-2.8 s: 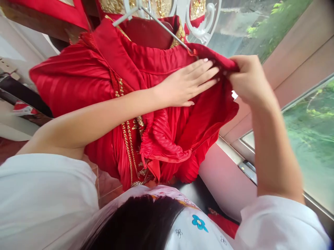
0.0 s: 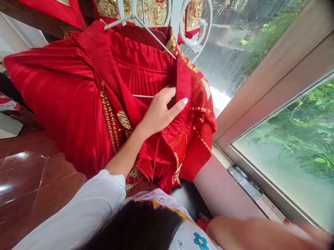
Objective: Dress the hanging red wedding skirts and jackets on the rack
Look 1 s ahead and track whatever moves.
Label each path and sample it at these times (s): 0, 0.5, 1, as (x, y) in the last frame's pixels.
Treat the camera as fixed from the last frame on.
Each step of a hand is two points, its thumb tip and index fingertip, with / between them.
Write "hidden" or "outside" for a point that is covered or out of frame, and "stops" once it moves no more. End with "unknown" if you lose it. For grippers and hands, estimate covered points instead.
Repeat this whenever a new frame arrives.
red pleated skirt with gold embroidery: (128, 111) (136, 112) (132, 112)
left hand: (186, 101)/(182, 104) (132, 144)/(118, 139) (166, 149)/(164, 154)

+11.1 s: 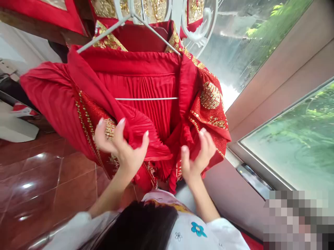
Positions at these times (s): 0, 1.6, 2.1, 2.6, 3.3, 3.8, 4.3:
right hand: (184, 142)/(199, 129) (164, 157)/(165, 166) (168, 158)/(171, 167) (164, 164)/(166, 172) (166, 163)/(165, 164) (160, 164)/(161, 161) (158, 162)/(163, 166)

